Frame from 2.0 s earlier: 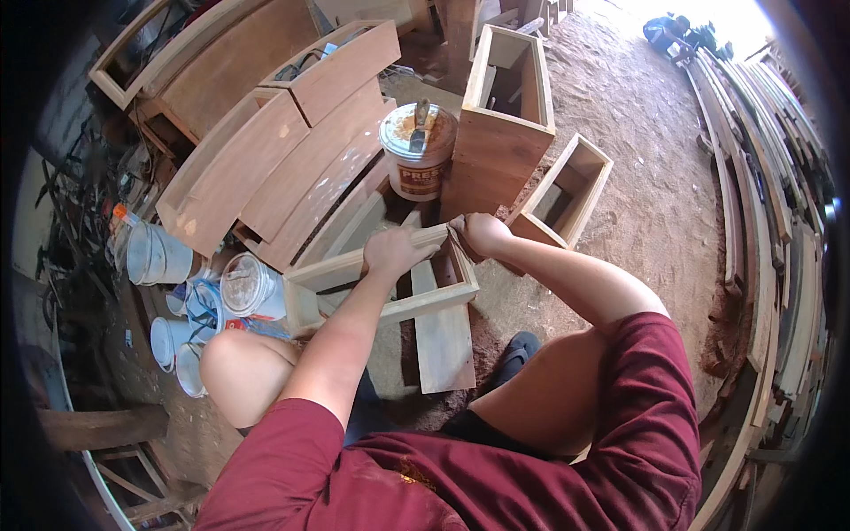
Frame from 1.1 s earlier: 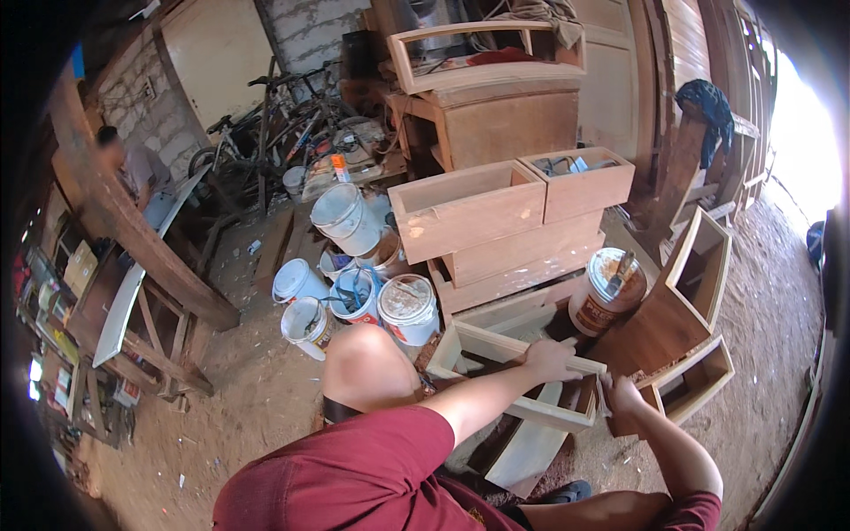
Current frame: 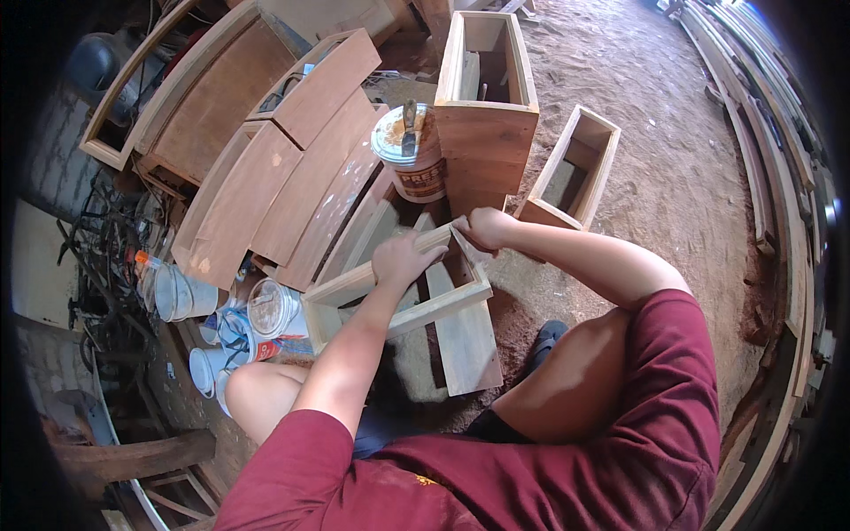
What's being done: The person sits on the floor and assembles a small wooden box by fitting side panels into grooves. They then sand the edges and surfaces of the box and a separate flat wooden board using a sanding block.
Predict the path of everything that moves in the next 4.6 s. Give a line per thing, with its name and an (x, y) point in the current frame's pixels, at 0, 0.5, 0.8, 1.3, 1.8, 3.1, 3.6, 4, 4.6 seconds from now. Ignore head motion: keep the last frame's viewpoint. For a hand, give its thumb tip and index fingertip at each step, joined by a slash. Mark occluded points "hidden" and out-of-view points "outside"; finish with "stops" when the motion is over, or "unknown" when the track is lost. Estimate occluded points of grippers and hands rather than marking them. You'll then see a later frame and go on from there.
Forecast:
folded brown sandpaper: (469, 243) (477, 249) (469, 249) (478, 249) (477, 249) (487, 259) (498, 251) (510, 252) (495, 247)
left hand: (447, 252)/(418, 237) (448, 249)/(418, 238) (445, 254)/(416, 239) (448, 250)/(419, 240) (446, 253)/(417, 238) (452, 251)/(421, 242) (456, 246)/(430, 239) stops
right hand: (464, 233)/(467, 235) (471, 233)/(479, 239) (461, 226)/(469, 241) (470, 227)/(476, 240) (462, 227)/(474, 241) (472, 240)/(491, 251) (488, 234)/(499, 230) (500, 239)/(503, 228) (478, 210)/(488, 214)

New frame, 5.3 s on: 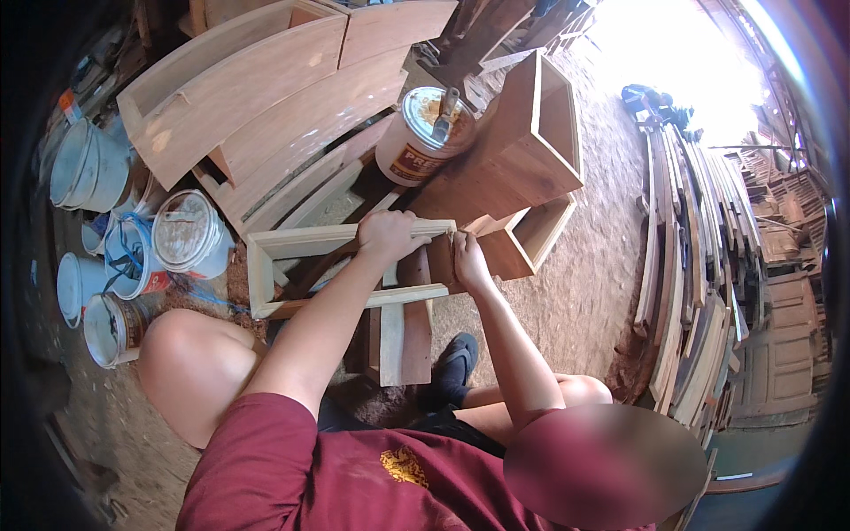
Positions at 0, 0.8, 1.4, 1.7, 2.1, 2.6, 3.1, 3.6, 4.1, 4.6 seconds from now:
folded brown sandpaper: (452, 262) (446, 260) (454, 249) (452, 258) (450, 259) (440, 258) (433, 235) (440, 248) (439, 264) (439, 252)
right hand: (454, 235)/(454, 234) (451, 230)/(449, 234) (458, 212)/(456, 216) (455, 230)/(454, 234) (453, 233)/(451, 236) (444, 236)/(449, 232) (436, 202)/(433, 212) (444, 217)/(443, 230) (442, 244)/(446, 251) (442, 224)/(441, 234)

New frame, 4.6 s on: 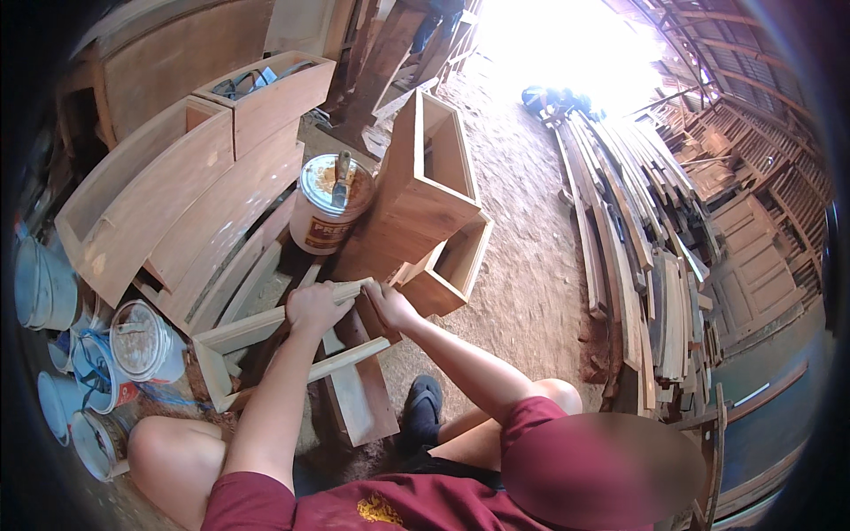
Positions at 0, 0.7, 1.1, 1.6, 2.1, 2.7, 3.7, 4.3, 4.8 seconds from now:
folded brown sandpaper: (375, 308) (377, 314) (370, 301) (370, 292) (390, 306) (384, 299) (423, 341) (419, 332) (392, 312)
right hand: (369, 282)/(373, 290) (374, 293)/(380, 303) (364, 275)/(358, 287) (367, 260)/(364, 278) (382, 270)/(376, 285) (375, 260)/(374, 272) (412, 325)/(417, 333) (413, 313)/(418, 324) (385, 287)/(391, 291)

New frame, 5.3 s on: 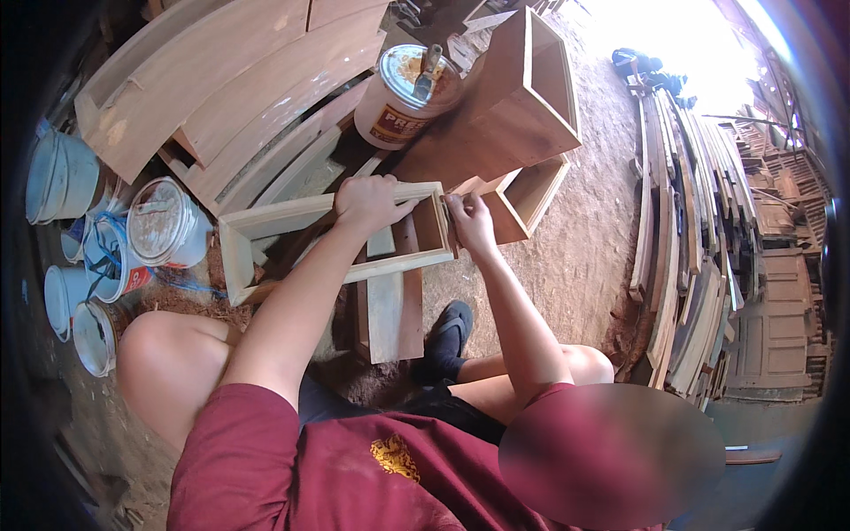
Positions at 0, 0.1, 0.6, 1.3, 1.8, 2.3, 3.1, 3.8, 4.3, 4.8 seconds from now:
folded brown sandpaper: (450, 226) (458, 221) (445, 209) (444, 220) (439, 216) (434, 216) (449, 202) (442, 219) (443, 215) (441, 223)
right hand: (452, 194)/(455, 201) (454, 193)/(460, 199) (447, 170)/(449, 178) (446, 182)/(455, 191) (441, 177)/(450, 189) (436, 183)/(445, 190) (450, 180)/(456, 186) (441, 185)/(448, 188) (439, 182)/(454, 188) (437, 191)/(450, 196)

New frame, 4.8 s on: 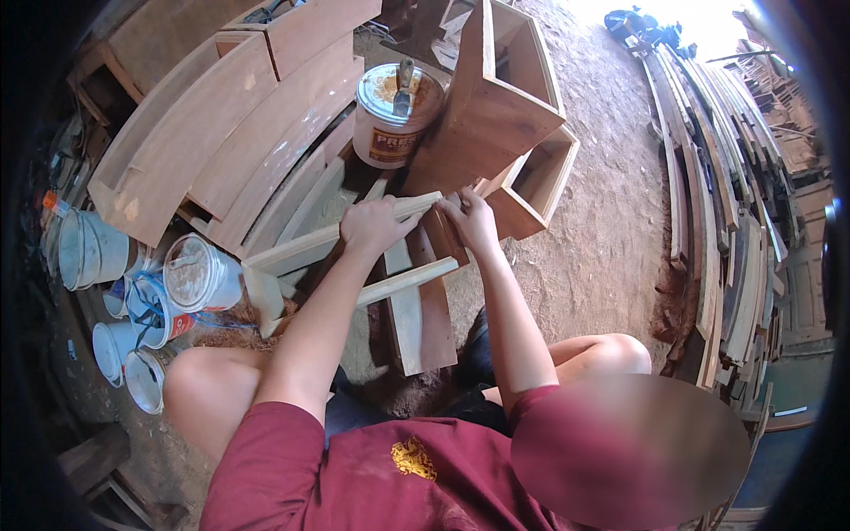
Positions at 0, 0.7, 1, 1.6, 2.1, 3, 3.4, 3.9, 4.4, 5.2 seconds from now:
small pale wooden drawer box: (351, 263) (352, 263) (358, 265) (354, 262) (353, 263) (353, 264) (352, 264) (357, 262) (361, 252) (338, 248)
folded brown sandpaper: (452, 228) (461, 213) (464, 214) (460, 215) (458, 222) (459, 219) (457, 221) (566, 274) (590, 282) (594, 286)
left hand: (418, 217)/(387, 211) (427, 216)/(400, 208) (429, 217)/(404, 208) (430, 215)/(402, 208) (427, 216)/(398, 208) (424, 216)/(397, 209) (425, 216)/(396, 209) (438, 257)/(410, 224) (369, 285)/(343, 269) (316, 211)/(314, 228)
right hand: (440, 198)/(457, 200) (448, 183)/(458, 188) (452, 184)/(463, 189) (447, 180)/(458, 187) (445, 184)/(456, 192) (446, 180)/(456, 187) (446, 181)/(458, 188) (543, 268)/(550, 262) (567, 274)/(569, 263) (571, 273)/(577, 263)

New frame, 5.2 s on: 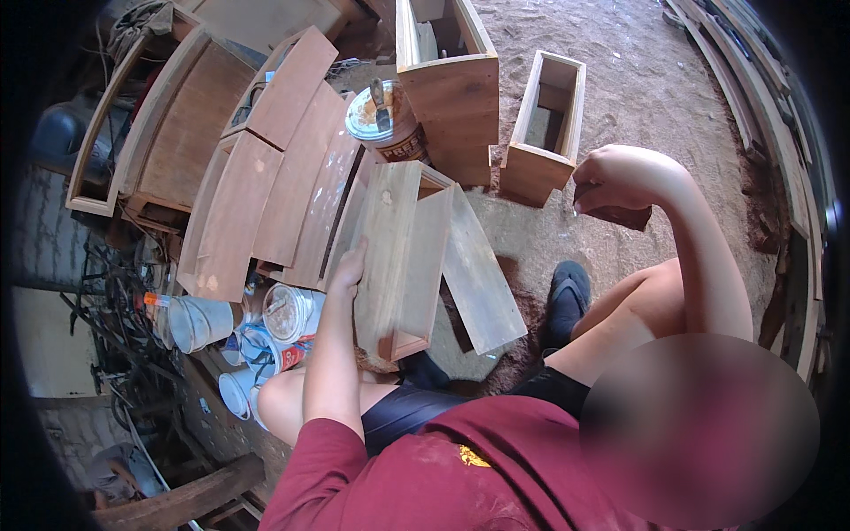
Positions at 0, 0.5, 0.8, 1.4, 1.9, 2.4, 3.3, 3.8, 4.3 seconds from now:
small pale wooden drawer box: (398, 259) (399, 245) (391, 252) (383, 265) (376, 272) (377, 274) (378, 272) (378, 280) (379, 270)
folded brown sandpaper: (618, 214) (606, 200) (585, 192) (459, 205) (439, 198) (446, 211) (457, 204) (448, 216) (468, 204)
left hand: (365, 236)/(374, 249) (394, 259)/(375, 241) (378, 257)/(366, 248) (400, 218)/(382, 229) (400, 215)/(385, 229) (401, 217)/(384, 231) (399, 217)/(382, 233) (401, 216)/(384, 232) (402, 214)/(387, 226)
right hand: (582, 208)/(592, 195) (577, 194)/(582, 183) (568, 193)/(574, 174) (470, 213)/(463, 187) (412, 186)/(425, 152) (425, 205)/(439, 165) (460, 213)/(456, 182) (437, 203)/(439, 189) (486, 210)/(473, 192)

